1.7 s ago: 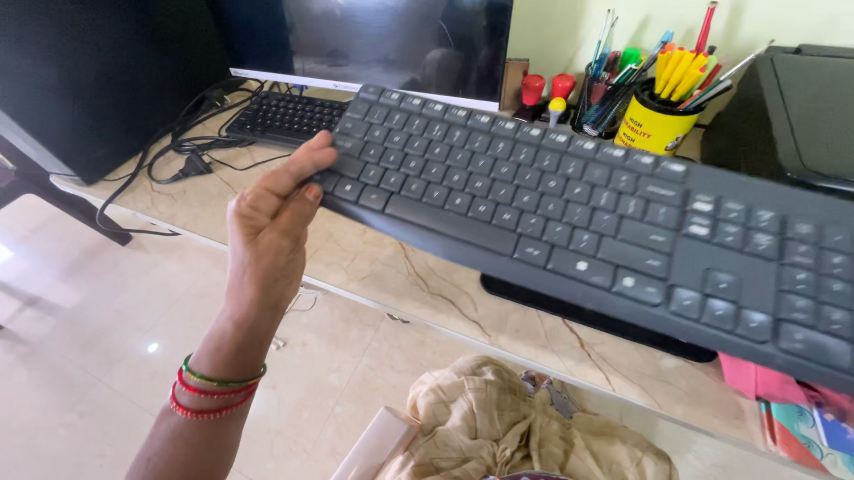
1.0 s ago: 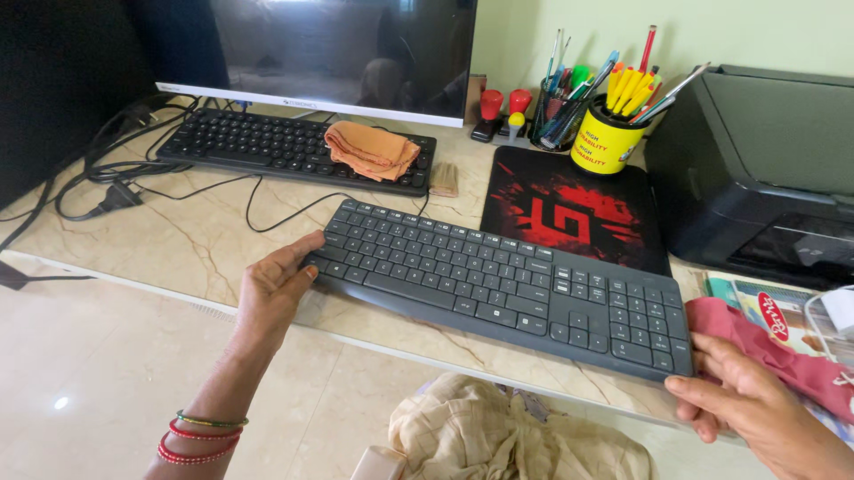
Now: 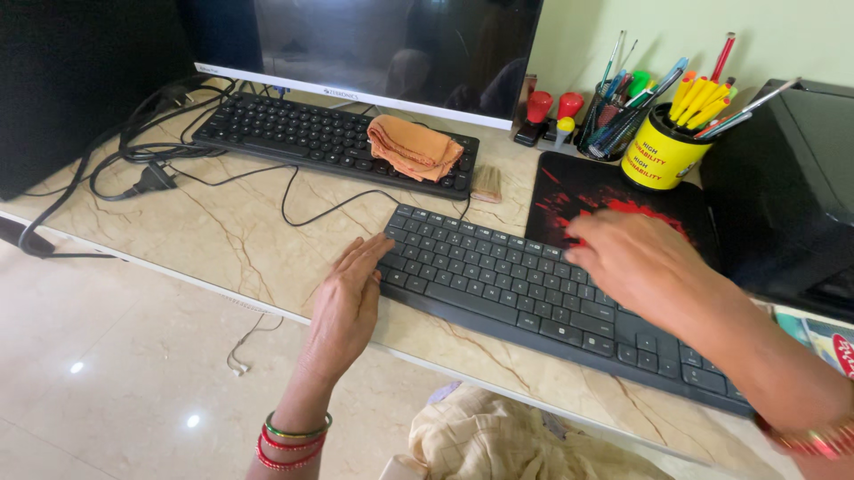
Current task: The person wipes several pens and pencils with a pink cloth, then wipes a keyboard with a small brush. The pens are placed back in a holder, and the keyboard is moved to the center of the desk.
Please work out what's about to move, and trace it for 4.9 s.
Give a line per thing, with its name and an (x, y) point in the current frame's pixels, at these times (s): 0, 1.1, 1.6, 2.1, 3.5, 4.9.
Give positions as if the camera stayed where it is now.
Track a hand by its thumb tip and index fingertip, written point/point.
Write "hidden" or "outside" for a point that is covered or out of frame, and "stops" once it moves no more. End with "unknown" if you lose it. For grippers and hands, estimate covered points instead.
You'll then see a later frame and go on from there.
dark gray wireless keyboard: (567, 300) (549, 289) (561, 308) stops
small beige brush: (487, 184) (487, 179) (493, 234) (593, 343) (770, 286) (794, 396)
left hand: (368, 279)/(387, 240) (358, 261)/(360, 233) (395, 286)/(371, 230) (585, 358)/(589, 325) (691, 402)/(719, 372) (689, 396)/(706, 364)
right hand: (573, 258)/(581, 238) (489, 184)/(501, 174) (502, 263)/(508, 208) (630, 363)/(633, 338) (793, 275)/(797, 260) (843, 384)/(822, 359)

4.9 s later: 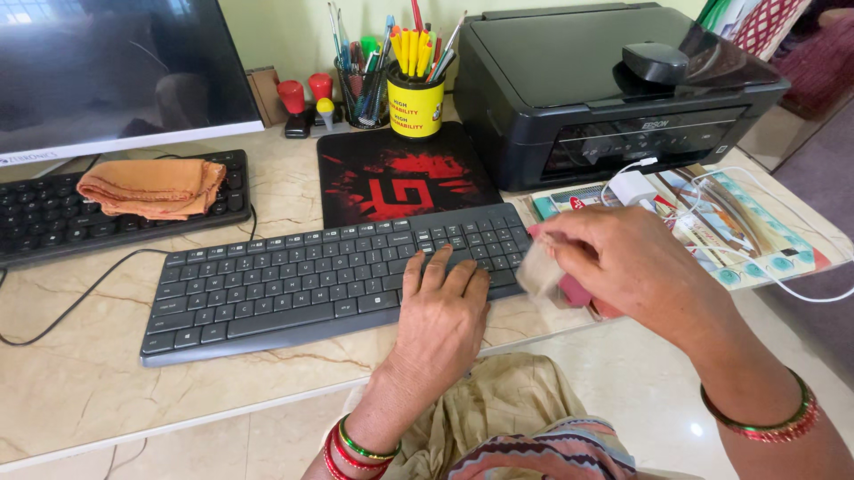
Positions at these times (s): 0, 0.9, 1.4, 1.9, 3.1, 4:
small beige brush: (540, 267) (490, 250) (481, 265) (460, 227) (465, 312) (469, 316)
left hand: (481, 304)/(481, 273) (459, 311)/(461, 253) (453, 312)/(445, 243) (443, 312)/(427, 236) (426, 315)/(384, 257) (440, 308)/(408, 250)
right hand: (556, 244)/(544, 230) (504, 231)/(504, 214) (498, 254)/(503, 247) (467, 201)/(470, 192) (470, 290)/(478, 281) (482, 304)/(481, 291)

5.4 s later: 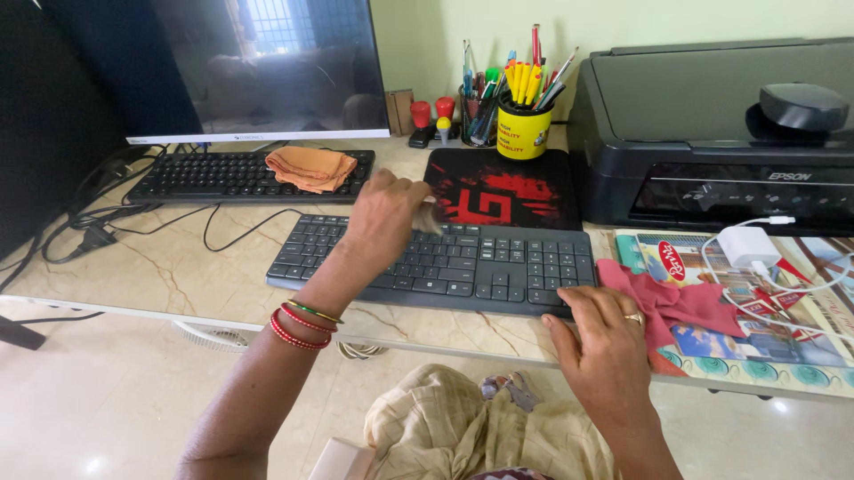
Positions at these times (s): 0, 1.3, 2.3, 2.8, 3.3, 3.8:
small beige brush: (427, 216) (411, 225) (468, 250) (442, 248) (410, 241) (440, 265)
left hand: (410, 210)/(425, 198) (395, 226)/(408, 210) (445, 249)/(462, 234) (426, 242)/(435, 230) (388, 246)/(405, 228) (410, 266)/(425, 255)

